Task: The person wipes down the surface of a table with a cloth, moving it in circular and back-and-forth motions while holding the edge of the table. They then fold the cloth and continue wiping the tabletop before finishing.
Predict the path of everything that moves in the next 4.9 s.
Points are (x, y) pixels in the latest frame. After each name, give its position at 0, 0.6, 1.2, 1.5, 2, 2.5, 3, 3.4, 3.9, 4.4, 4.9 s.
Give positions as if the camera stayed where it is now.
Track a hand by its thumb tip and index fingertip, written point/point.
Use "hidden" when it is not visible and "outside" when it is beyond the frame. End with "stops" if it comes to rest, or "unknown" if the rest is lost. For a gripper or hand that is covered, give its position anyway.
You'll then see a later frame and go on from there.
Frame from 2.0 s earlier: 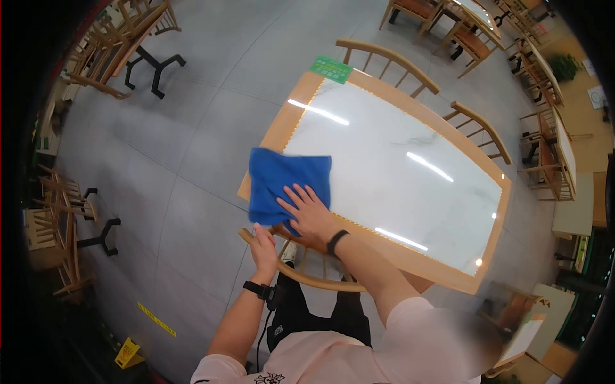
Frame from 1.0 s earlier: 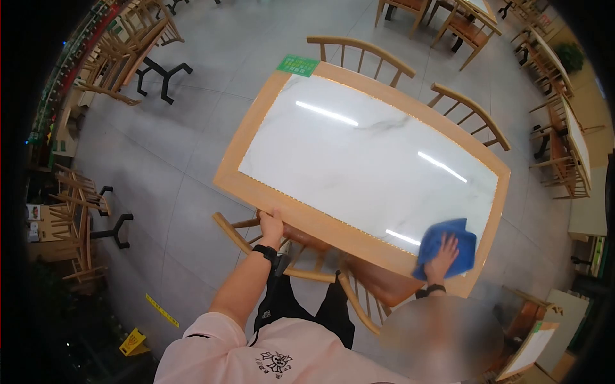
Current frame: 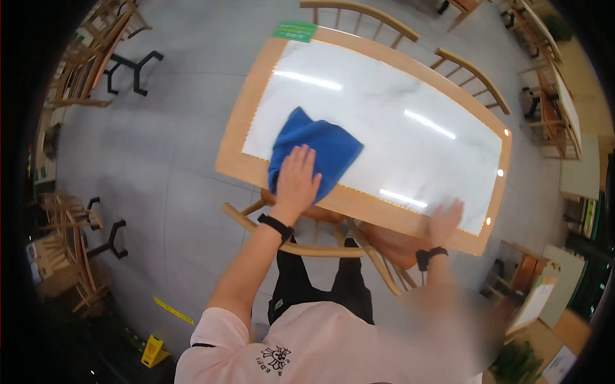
blue cleaning cloth: (312, 154) (396, 170) (485, 188) (476, 182) (291, 124) (304, 115) (481, 176) (469, 155) (264, 96) (316, 100) (478, 157)
left hand: (316, 175)/(308, 149) (404, 201)/(413, 174) (488, 211)/(498, 200) (474, 194)/(485, 184) (298, 132)/(290, 110) (325, 114)/(317, 97) (484, 196)/(491, 187) (470, 160)/(477, 148) (271, 92)/(259, 79) (338, 102)/(329, 85) (481, 179)/(488, 167)
right hand: (439, 203)/(455, 196) (468, 223)/(481, 227) stops

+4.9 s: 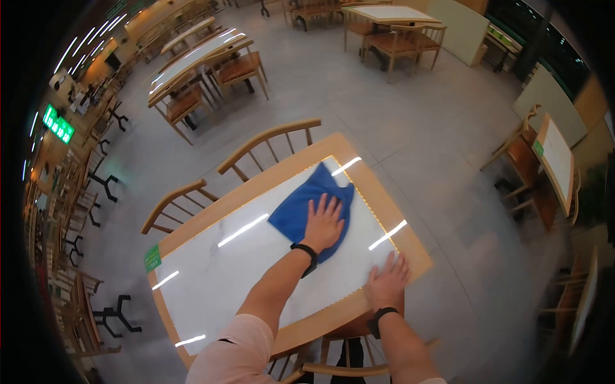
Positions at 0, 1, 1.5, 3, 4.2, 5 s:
blue cleaning cloth: (315, 211) (199, 338) (198, 330) (226, 323) (334, 272) (332, 294)
left hand: (340, 221)/(338, 202) (212, 340)/(201, 330) (210, 318)/(197, 312) (238, 330)/(225, 316) (361, 281)/(360, 262) (343, 314)/(343, 293)
right hand: (378, 267)/(397, 252) (382, 264)/(395, 251) (386, 262)/(399, 249) (381, 261)/(394, 248) (409, 256)/(415, 249) (423, 245)/(429, 245)

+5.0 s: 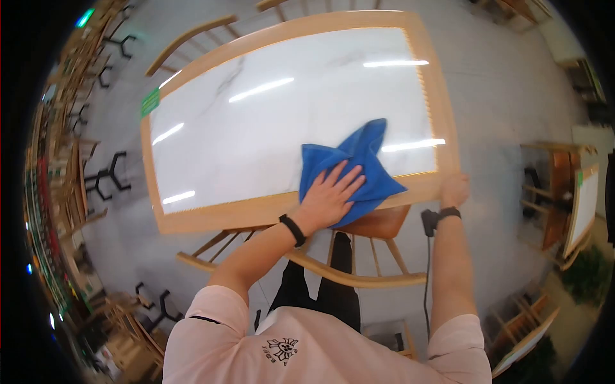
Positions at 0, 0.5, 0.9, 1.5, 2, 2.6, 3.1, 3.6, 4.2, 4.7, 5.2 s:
blue cleaning cloth: (348, 175) (166, 207) (169, 194) (406, 109) (404, 92) (166, 149) (159, 132) (302, 40) (413, 62) (246, 62) (158, 152)
left hand: (350, 202)/(361, 178) (169, 202)/(158, 195) (178, 177)/(166, 173) (435, 130)/(439, 110) (409, 98)/(416, 79) (173, 149)/(163, 138) (162, 122)/(153, 122) (325, 38)/(317, 25) (428, 76)/(435, 62) (250, 60)/(247, 43) (160, 148)/(150, 142)
right hand: (456, 171)/(460, 175) (468, 170)/(472, 175) (464, 170)/(463, 181) (465, 172)/(453, 180) (458, 172)/(454, 178) (456, 182)/(459, 188) (436, 178)/(436, 198) (434, 181)/(440, 202) (430, 180)/(439, 201) (438, 178)/(439, 201) (439, 179)/(439, 198)

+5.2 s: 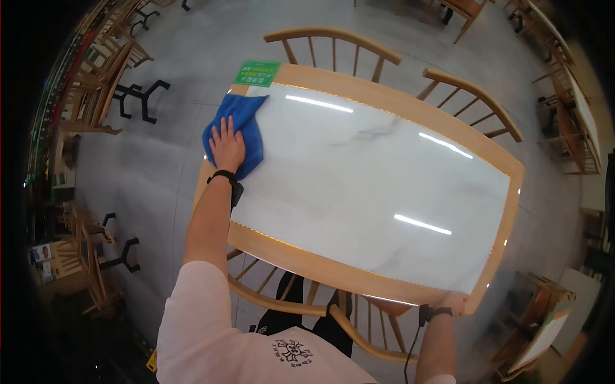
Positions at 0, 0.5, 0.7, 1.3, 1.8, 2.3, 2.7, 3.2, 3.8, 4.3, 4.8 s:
blue cleaning cloth: (234, 135) (345, 147) (442, 174) (489, 236) (320, 135) (230, 157) (302, 175) (476, 242) (404, 196) (238, 158) (304, 175)
left hand: (239, 132)/(230, 116) (365, 158)/(359, 138) (453, 196)/(456, 178) (478, 253)/(492, 244) (325, 148)/(327, 123) (233, 153)/(222, 139) (319, 186)/(310, 166) (472, 269)/(480, 256) (397, 211)/(412, 189) (252, 163)/(233, 144) (322, 186)/(320, 162)

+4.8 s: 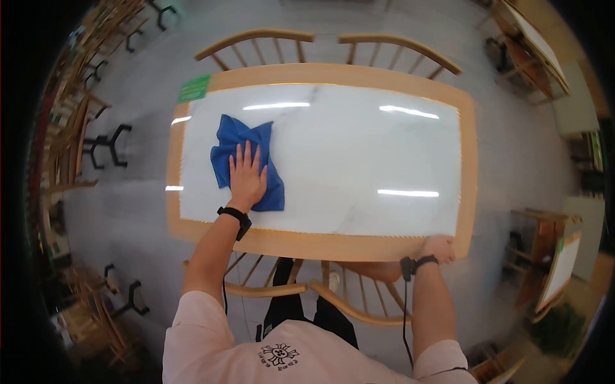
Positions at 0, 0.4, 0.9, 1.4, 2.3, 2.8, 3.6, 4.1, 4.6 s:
blue cleaning cloth: (247, 161) (402, 188) (453, 192) (312, 184) (207, 153) (232, 219) (276, 96) (343, 214) (419, 116)
left hand: (265, 167)/(258, 146) (417, 213)/(429, 197) (455, 215)/(468, 204) (314, 203)/(316, 178) (220, 152)/(204, 138) (260, 229)/(248, 209) (300, 94)/(294, 77) (351, 246)/(367, 229) (429, 126)/(439, 113)

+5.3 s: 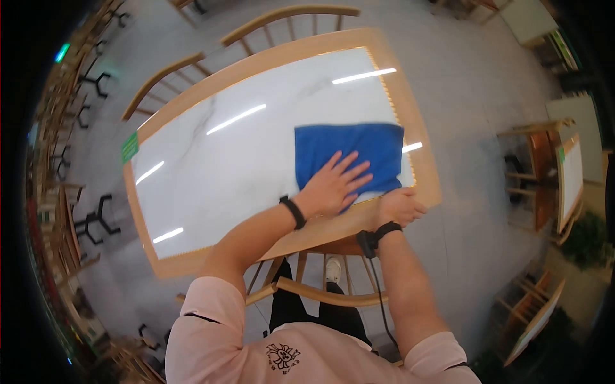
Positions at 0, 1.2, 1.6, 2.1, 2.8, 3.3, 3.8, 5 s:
blue cleaning cloth: (348, 159) (157, 171) (288, 96) (354, 147) (151, 233) (187, 234) (336, 141) (167, 149)
left hand: (356, 194)/(371, 175) (165, 154)/(154, 150) (323, 105)/(318, 86) (363, 173)/(372, 152) (159, 230)/(147, 224) (203, 227)/(190, 222) (362, 166)/(363, 144) (171, 150)/(161, 145)

